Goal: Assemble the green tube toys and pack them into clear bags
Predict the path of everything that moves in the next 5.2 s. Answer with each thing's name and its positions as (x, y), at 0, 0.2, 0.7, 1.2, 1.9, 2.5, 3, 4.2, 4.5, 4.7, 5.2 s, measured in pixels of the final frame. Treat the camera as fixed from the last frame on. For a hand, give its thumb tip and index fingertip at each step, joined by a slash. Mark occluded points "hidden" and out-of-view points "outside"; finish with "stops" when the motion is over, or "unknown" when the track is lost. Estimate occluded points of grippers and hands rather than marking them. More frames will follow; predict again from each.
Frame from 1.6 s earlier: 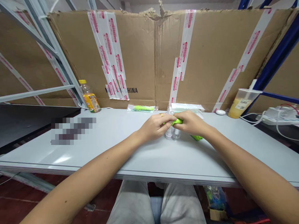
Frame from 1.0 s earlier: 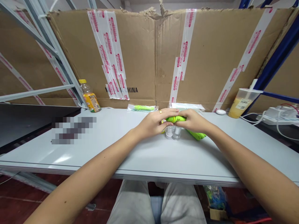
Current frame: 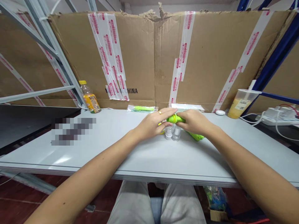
green tube toy handle: (182, 120) (182, 120) (182, 121) (182, 121) (182, 119) (181, 119) (181, 118) (180, 123) (180, 118) (188, 111) (189, 109)
yellow plastic ring: (169, 119) (169, 120) (170, 121) (170, 121) (171, 118) (170, 118) (170, 117) (167, 121) (165, 116) (153, 110) (156, 130)
left hand: (170, 124)/(180, 111) (171, 124)/(179, 116) (172, 126)/(174, 120) (171, 123)/(177, 118) (172, 123)/(174, 117) (171, 122)/(175, 116) (170, 121)/(174, 115) (166, 118)/(168, 121) (160, 112)/(164, 114) (152, 107)/(155, 108) (156, 127)/(157, 130)
right hand: (179, 122)/(178, 123) (178, 122)/(177, 122) (179, 123)/(182, 124) (179, 122)/(181, 123) (179, 121)/(182, 123) (179, 121)/(182, 123) (180, 121)/(183, 123) (177, 125)/(182, 126) (179, 122)/(182, 124) (185, 115)/(189, 117) (188, 114)/(191, 116)

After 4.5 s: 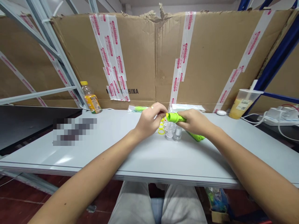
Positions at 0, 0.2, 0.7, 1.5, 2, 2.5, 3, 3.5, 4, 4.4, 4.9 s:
green tube toy handle: (180, 118) (188, 111) (190, 110) (190, 110) (190, 110) (197, 106) (207, 123) (205, 126) stops
yellow plastic ring: (165, 116) (154, 110) (157, 131) (162, 137) stops
left hand: (161, 112)/(164, 114) (153, 107)/(155, 108) (157, 127)/(158, 130) (160, 134)/(161, 136) (160, 133)/(161, 135) (161, 127)/(161, 130) (151, 116)/(150, 119) (148, 116)/(147, 119) (146, 115)/(145, 118) stops
right hand: (180, 122)/(183, 124) (186, 115)/(189, 117) (188, 114)/(192, 116) (187, 115)/(192, 116) (187, 115)/(193, 116) (191, 108)/(194, 111) (200, 118)/(203, 119) (202, 120)/(201, 119) stops

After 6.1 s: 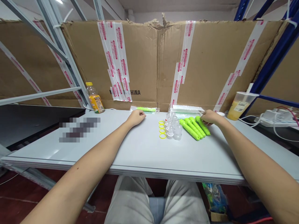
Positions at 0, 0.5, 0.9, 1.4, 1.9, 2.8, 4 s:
green tube toy handle: (147, 110) (147, 110) (147, 110) (147, 109) (146, 111) (174, 101) (185, 103)
clear plastic bag: (144, 110) (144, 110) (144, 110) (145, 109) (145, 111) (172, 101) (184, 103)
clear plastic dome cap: hidden hidden hidden hidden hidden (153, 99) (161, 106)
left hand: (146, 116)/(145, 118) (145, 116)/(145, 118) (145, 116)/(145, 118) (139, 111)/(138, 106) (140, 113)/(139, 108) (160, 105)/(159, 99) (164, 109)/(163, 103)
right hand: (200, 121)/(200, 120) (199, 122)/(198, 122) (199, 122)/(198, 121) (204, 116)/(204, 116) (199, 110)/(197, 111) (189, 103)/(192, 99) (194, 101)/(196, 100)

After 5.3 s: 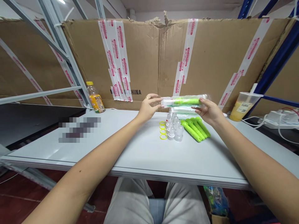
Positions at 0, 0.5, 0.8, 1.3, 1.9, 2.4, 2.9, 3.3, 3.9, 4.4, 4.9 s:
green tube toy handle: (188, 101) (174, 98) (154, 96) (154, 98) (155, 99) (179, 101) (194, 102) (196, 106) (198, 112) (200, 111) (198, 116)
clear plastic bag: (185, 101) (181, 100) (193, 104) (187, 107) (188, 108) (188, 106) stops
clear plastic dome cap: (165, 102) (154, 96) (137, 98) (137, 99) (139, 99) (156, 96) (170, 104) (170, 107) hidden hidden (171, 120)
white toy light insert with red tip: (171, 102) (159, 96) (140, 97) (140, 99) (142, 99) (160, 98) (174, 104) (174, 107) hidden hidden hidden
left hand: (163, 106)/(163, 101) (153, 95)/(152, 95) (137, 96)/(136, 97) (137, 98)/(135, 99) (138, 98)/(136, 98) (154, 95)/(152, 98) (171, 108)/(166, 105) (168, 110)/(171, 106) (169, 105)/(170, 108) (168, 117)/(174, 105) (173, 129)/(182, 112)
right hand: (198, 99)/(200, 100) (200, 100)/(201, 101) (207, 104)/(209, 106) (204, 106)/(205, 105) (205, 108)/(213, 107) (195, 101)/(190, 106) (198, 97)/(193, 99) (186, 105)/(182, 103) (177, 116)/(178, 123) (182, 120)/(176, 114) (181, 128)/(173, 121)

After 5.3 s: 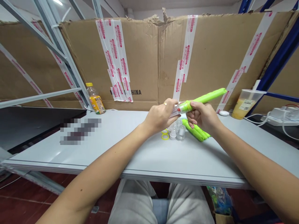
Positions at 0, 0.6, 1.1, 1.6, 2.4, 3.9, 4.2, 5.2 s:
green tube toy handle: (204, 100) (198, 103) (199, 104) (199, 107) (202, 101) (203, 101) (201, 104) (188, 123)
clear plastic dome cap: (175, 110) (174, 110) (174, 110) (172, 111) (173, 105) (173, 103) (170, 102) (160, 99)
white toy light insert with red tip: (180, 109) hidden hidden hidden (179, 104) (180, 102) (176, 102) (168, 106)
left hand: (179, 115)/(177, 104) (179, 115)/(177, 106) (179, 117)/(179, 108) (181, 108)/(170, 112) (177, 110)/(173, 103) (173, 104)/(169, 103) (170, 100)/(166, 105) (155, 90)/(154, 99)
right hand: (188, 105)/(187, 110) (185, 105)/(187, 110) (187, 109)/(187, 111) (184, 114)/(176, 104) (189, 100)/(191, 106) (189, 102)/(184, 99) (188, 106)/(186, 97) (185, 125)/(182, 112)

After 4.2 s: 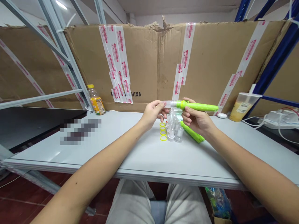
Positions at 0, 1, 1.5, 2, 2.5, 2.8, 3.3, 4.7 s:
green tube toy handle: (198, 107) (186, 125) (196, 109) (197, 109) (196, 110) (196, 110) (197, 118) (199, 117)
clear plastic dome cap: (168, 105) (159, 102) (171, 117) (181, 140) stops
white toy light insert with red tip: (174, 105) (167, 108) (189, 87) (190, 88) (189, 89) (188, 88) (179, 100) (174, 137)
left hand: (168, 102)/(165, 107) (154, 93)/(153, 101) (176, 117)/(169, 118) (188, 141)/(185, 136) (187, 140)/(187, 135) (186, 141)/(187, 135) (178, 120)/(174, 113) (175, 138)/(173, 136)
right hand: (185, 109)/(184, 99) (183, 126)/(180, 114) (197, 110)/(193, 103) (198, 110)/(194, 103) (197, 110)/(193, 103) (198, 110)/(193, 103) (196, 115)/(186, 110) (199, 116)/(187, 111)

